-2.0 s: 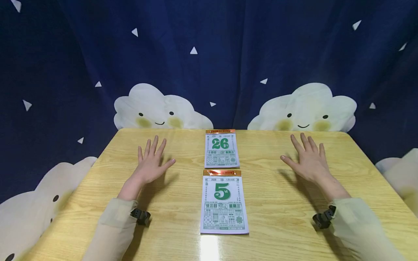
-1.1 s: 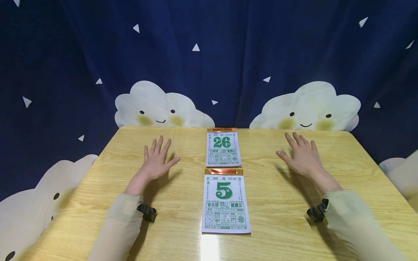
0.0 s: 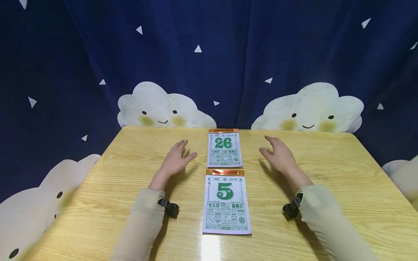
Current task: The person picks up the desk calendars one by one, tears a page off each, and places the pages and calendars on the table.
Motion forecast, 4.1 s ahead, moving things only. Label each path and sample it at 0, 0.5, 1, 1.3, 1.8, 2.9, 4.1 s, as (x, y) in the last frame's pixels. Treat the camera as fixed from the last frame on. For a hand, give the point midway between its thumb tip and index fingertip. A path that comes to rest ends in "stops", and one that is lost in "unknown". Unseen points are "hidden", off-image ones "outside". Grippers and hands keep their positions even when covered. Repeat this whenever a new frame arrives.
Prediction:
left hand: (193, 146) (201, 151) (207, 153) (209, 155) (210, 158) (213, 153) (210, 148)
right hand: (264, 142) (257, 145) (248, 150) (244, 153) (240, 156) (241, 152) (244, 148)

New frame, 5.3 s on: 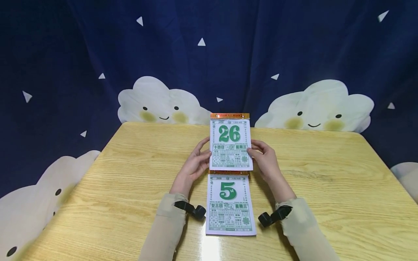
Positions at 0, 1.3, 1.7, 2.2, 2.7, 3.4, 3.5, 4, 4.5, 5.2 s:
smaller green and white tear-off calendar: (231, 142) (229, 142) (229, 142) (229, 143) (230, 143) (231, 145) (231, 145) (231, 146) (234, 148) (240, 149)
calendar page with green 26: (231, 144) (229, 144) (229, 144) (230, 140) (231, 129) (248, 120) (248, 120) (251, 119) (254, 117) (260, 117)
right hand: (250, 144) (228, 168) (229, 165) (234, 157) (247, 137) (266, 111) (267, 110) (270, 108) (270, 102) (277, 101)

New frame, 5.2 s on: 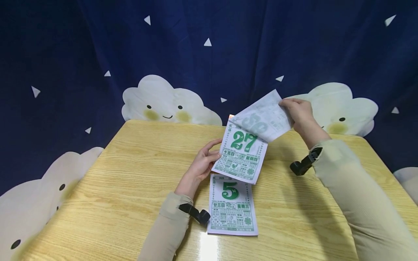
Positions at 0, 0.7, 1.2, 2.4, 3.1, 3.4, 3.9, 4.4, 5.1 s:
smaller green and white tear-off calendar: (243, 149) (242, 151) (241, 147) (224, 140) (218, 140) (218, 140) (218, 140) (218, 143) (219, 145)
calendar page with green 26: (264, 117) (263, 117) (265, 116) (291, 104) (300, 111) (300, 113) (297, 115) (289, 131) (271, 144)
left hand: (223, 147) (222, 147) (221, 146) (208, 143) (202, 142) stops
right hand: (281, 103) (277, 100) (281, 103) (316, 94) (323, 99) (322, 102) (319, 106) (300, 122) (279, 144)

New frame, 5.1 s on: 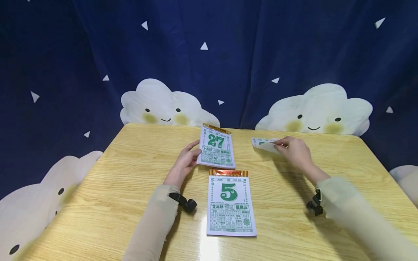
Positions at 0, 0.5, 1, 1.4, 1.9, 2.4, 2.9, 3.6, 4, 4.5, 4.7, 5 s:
larger green and white tear-off calendar: (231, 203) (231, 203) (231, 203) (231, 203) (231, 203) (231, 203) (231, 203) (231, 203) (231, 203) (230, 201) (230, 197) (231, 188)
calendar page with green 5: (231, 205) (231, 205) (231, 205) (231, 205) (231, 205) (231, 205) (231, 205) (231, 205) (231, 205) (230, 203) (230, 199) (231, 191)
left hand: (202, 145) (205, 147) (206, 149) (207, 149) (208, 149) (205, 149) (201, 157) (204, 170) (209, 175) (211, 176) (213, 173) (212, 169)
right hand: (275, 145) (267, 157) (264, 163) (264, 164) (264, 165) (262, 164) (258, 167) (252, 176) (250, 182) (250, 182) (251, 179) (251, 174)

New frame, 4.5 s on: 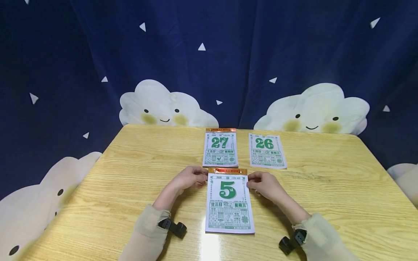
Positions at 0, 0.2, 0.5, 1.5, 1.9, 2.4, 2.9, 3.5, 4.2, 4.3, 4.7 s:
larger green and white tear-off calendar: (229, 200) (229, 196) (229, 188) (229, 171) (231, 166) stops
calendar page with green 5: (229, 202) (229, 198) (229, 190) (229, 174) (232, 168) (231, 168) (230, 168) stops
left hand: (210, 175) (211, 173) (211, 169) (211, 161) (212, 156) stops
right hand: (249, 181) (249, 178) (250, 174) (250, 158) (252, 152) (252, 151) (231, 174) (227, 189) (229, 188) stops

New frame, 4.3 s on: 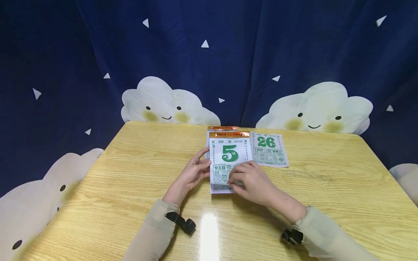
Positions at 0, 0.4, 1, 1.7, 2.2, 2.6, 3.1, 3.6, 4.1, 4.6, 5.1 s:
calendar page with green 5: (231, 165) (232, 162) (232, 157) (239, 148) (247, 140) (250, 138) (254, 136) (258, 129) (259, 129) (265, 125) (280, 119)
right hand: (231, 185) (233, 183) (240, 166) (252, 145) (262, 130) (266, 126) (269, 124) (279, 118) (281, 118) (288, 115) (306, 110)

